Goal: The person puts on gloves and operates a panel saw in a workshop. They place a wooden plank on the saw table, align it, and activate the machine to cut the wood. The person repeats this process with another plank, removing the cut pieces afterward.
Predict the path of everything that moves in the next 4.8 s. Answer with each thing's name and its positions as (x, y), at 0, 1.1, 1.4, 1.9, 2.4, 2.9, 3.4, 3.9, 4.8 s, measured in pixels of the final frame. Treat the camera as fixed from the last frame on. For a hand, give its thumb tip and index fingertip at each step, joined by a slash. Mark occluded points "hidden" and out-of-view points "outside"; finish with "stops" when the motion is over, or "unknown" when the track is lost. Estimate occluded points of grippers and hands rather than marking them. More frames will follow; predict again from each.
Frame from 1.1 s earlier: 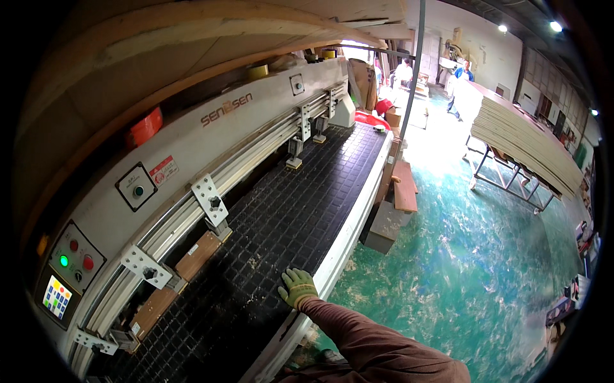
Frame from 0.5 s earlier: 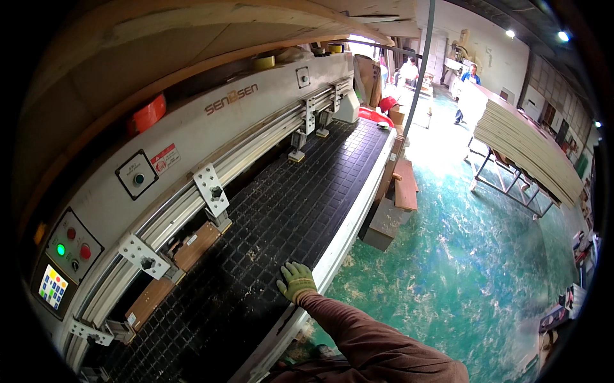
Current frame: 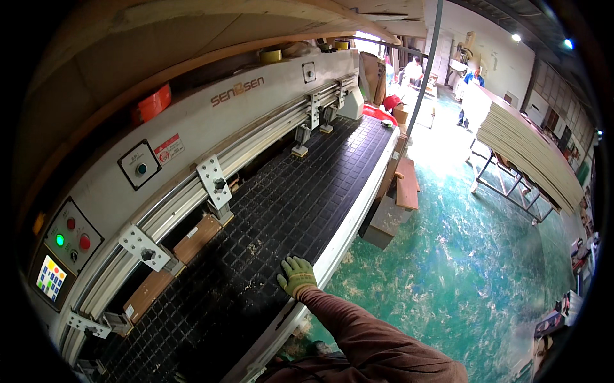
left hand: (188, 370)/(174, 373) (190, 369)/(174, 372) (192, 378)/(176, 377) (192, 372)/(177, 374) (189, 372)/(177, 374) (192, 367)/(180, 373) (193, 366)/(181, 372) (194, 361)/(188, 369) (188, 367)/(177, 374)

